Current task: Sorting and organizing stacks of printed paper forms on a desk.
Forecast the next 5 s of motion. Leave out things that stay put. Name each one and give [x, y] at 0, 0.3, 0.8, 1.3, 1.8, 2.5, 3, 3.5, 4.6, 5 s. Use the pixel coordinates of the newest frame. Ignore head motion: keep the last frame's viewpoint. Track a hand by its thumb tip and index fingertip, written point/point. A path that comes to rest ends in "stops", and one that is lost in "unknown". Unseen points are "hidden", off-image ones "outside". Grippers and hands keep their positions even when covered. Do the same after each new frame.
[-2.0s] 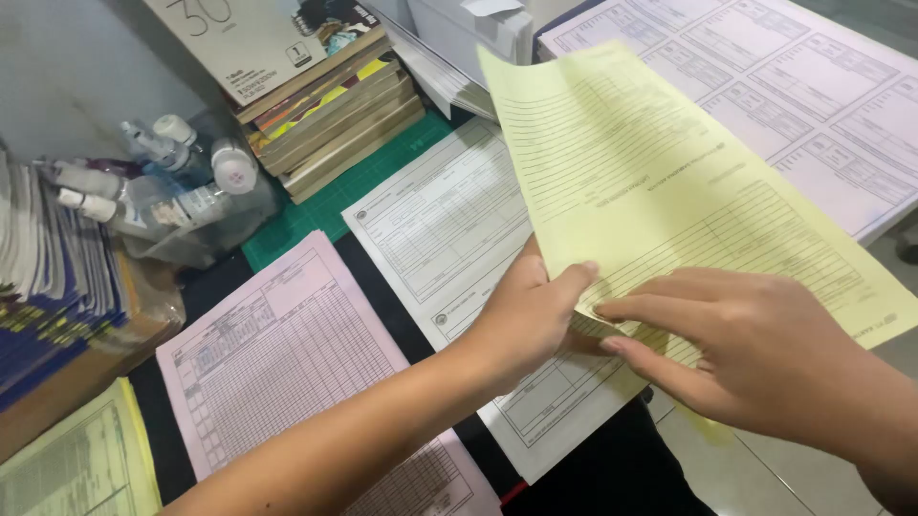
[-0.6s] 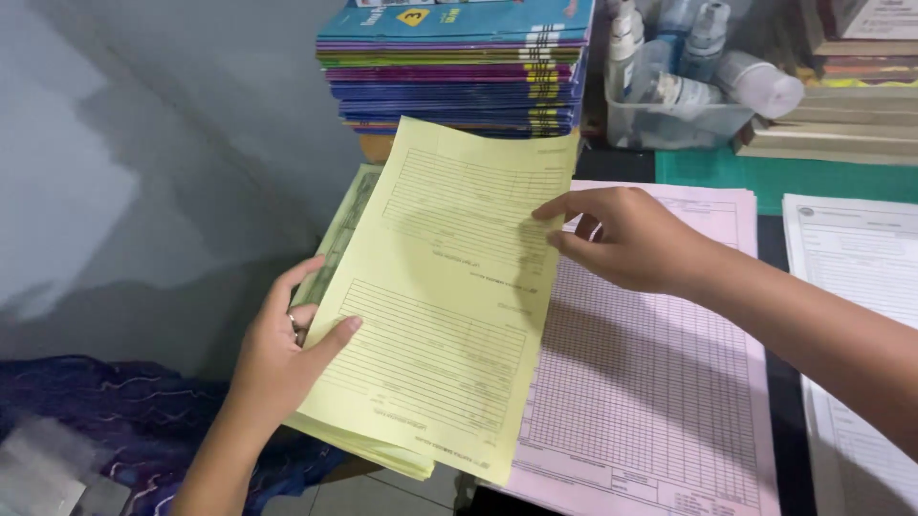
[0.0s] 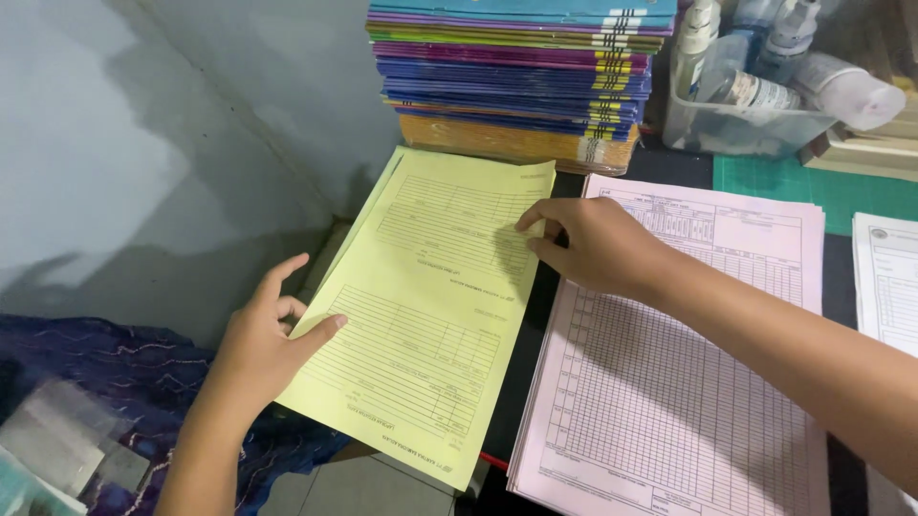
yellow lined form sheet: [430, 298] [428, 296] [427, 300] [411, 294] [410, 297] [412, 302] [739, 251] stops
left hand: [339, 320]/[306, 256] [333, 315]/[302, 253] [308, 344]/[278, 283] [223, 406]/[251, 322] [235, 379]/[252, 320] [406, 468]/[384, 391] [494, 512]/[470, 429] outside outside outside
right hand: [534, 242]/[522, 232] [528, 238]/[517, 225] [569, 208]/[558, 182] [553, 191]/[533, 186] [553, 187]/[535, 180] [529, 277]/[551, 283] [724, 339]/[725, 282] outside outside outside

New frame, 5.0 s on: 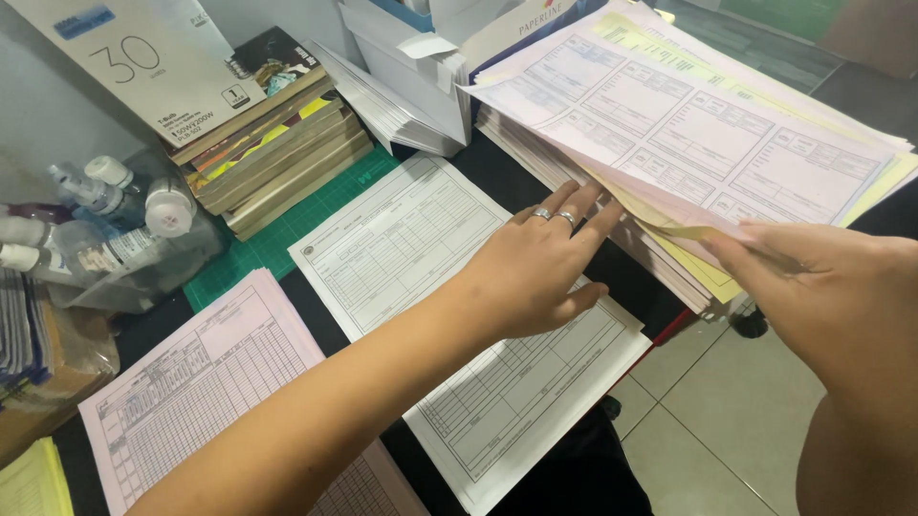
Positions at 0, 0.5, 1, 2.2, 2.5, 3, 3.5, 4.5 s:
pink eight-box form sheet: [681, 129] [698, 136] [685, 111] [228, 448] [252, 464] [246, 463] [249, 460] [254, 463]
left hand: [603, 291]/[613, 199] [602, 285]/[620, 178] [613, 268]/[624, 181] outside/[76, 481] [65, 494]/[8, 461] [81, 491]/[33, 458] [81, 497]/[49, 463] [70, 508]/[51, 475]
right hand: [714, 239]/[744, 237] [752, 235]/[729, 247] [749, 209]/[744, 186] [242, 343]/[228, 348] [268, 373]/[261, 371] [272, 380]/[270, 374] [278, 383]/[277, 375] [281, 380]/[274, 353]

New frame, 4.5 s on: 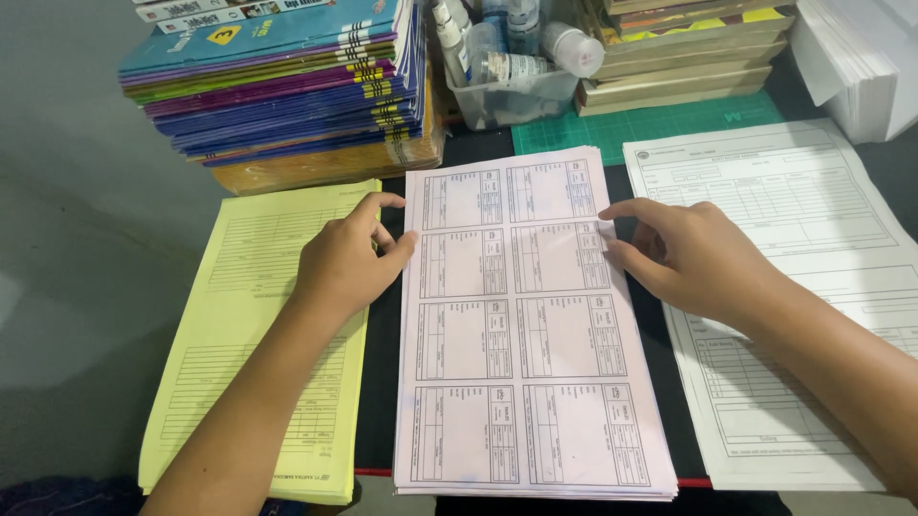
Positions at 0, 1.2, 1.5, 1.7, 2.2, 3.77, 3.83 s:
pink eight-box form sheet: [514, 298] [513, 300] [512, 300] [512, 300] [510, 300] [493, 299] [493, 299]
left hand: [412, 240]/[403, 209] [431, 248]/[420, 211] [430, 245]/[418, 215] [430, 245]/[418, 216] [431, 248]/[422, 219] [431, 258]/[418, 233] [432, 257]/[417, 234]
right hand: [607, 248]/[599, 224] [609, 246]/[606, 218] [624, 241]/[614, 219] [622, 242]/[613, 221] [618, 246]/[608, 223] unknown

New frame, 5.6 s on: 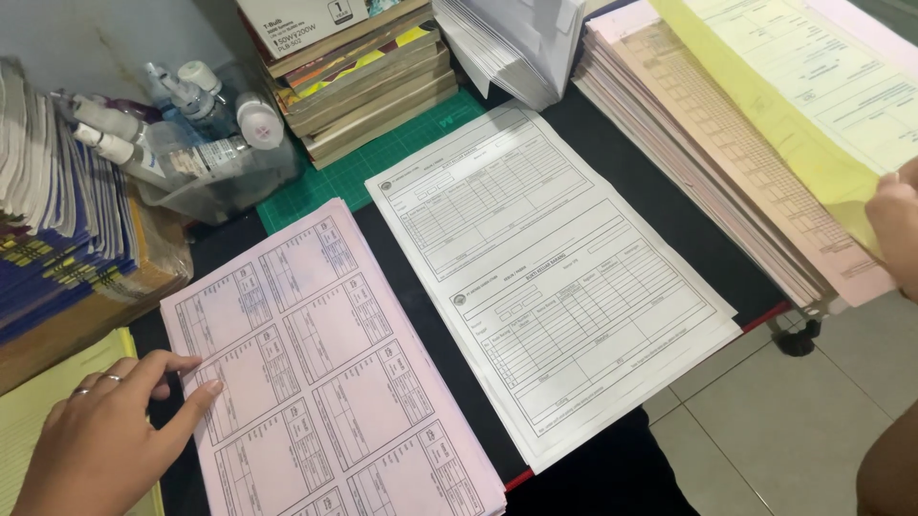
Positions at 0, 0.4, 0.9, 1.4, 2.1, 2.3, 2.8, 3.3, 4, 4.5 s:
yellow four-box form sheet: [818, 93] [716, 140] [119, 417] outside outside outside outside outside outside outside
left hand: [213, 387]/[189, 373] [210, 390]/[177, 365] outside/[240, 349] outside outside outside outside outside outside outside

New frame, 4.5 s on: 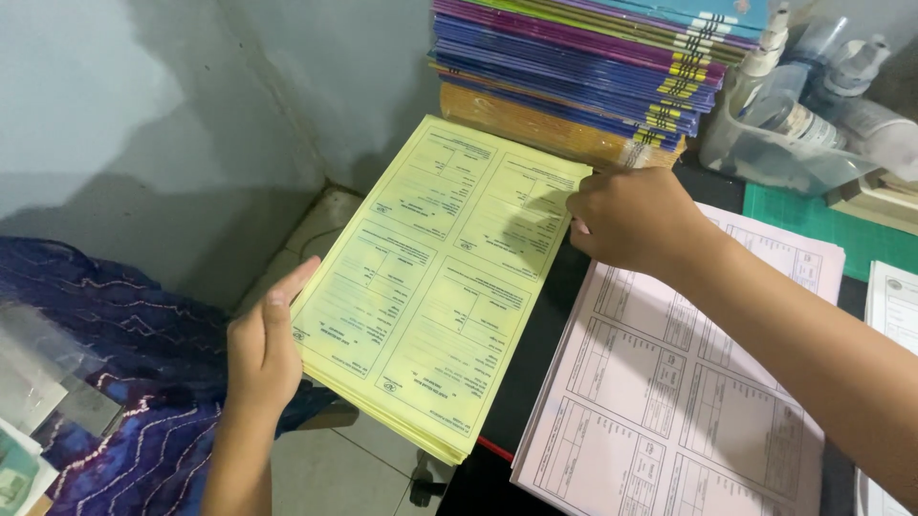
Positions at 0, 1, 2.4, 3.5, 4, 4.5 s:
yellow four-box form sheet: [442, 258] [529, 256] stops
left hand: [273, 294]/[313, 262] [347, 319]/[371, 276] outside outside outside outside

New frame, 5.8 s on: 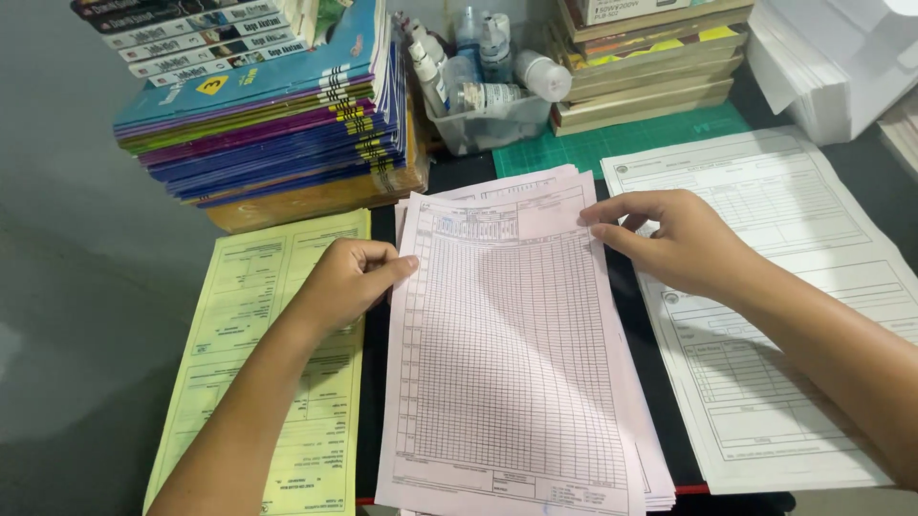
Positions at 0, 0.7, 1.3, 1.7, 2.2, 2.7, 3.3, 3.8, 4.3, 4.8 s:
pink grid form sheet: [509, 351] [515, 332] [513, 335] [512, 338] [511, 337] [511, 333] stops
left hand: [413, 266]/[399, 292] [410, 282]/[397, 306] [384, 263]/[371, 288] [395, 257]/[378, 285] [379, 282]/[356, 322] [387, 303]/[378, 358] [411, 303]/[371, 379] [421, 326]/[375, 395] [428, 334]/[379, 411] [374, 262]/[377, 262]
right hand: [597, 230]/[587, 210] [578, 247]/[575, 196] [580, 245]/[573, 189] [585, 251]/[567, 213] [586, 255]/[568, 220] [580, 272]/[562, 234] [586, 276]/[570, 242] [593, 273]/[570, 253] [592, 300]/[548, 250] [598, 243]/[584, 217]

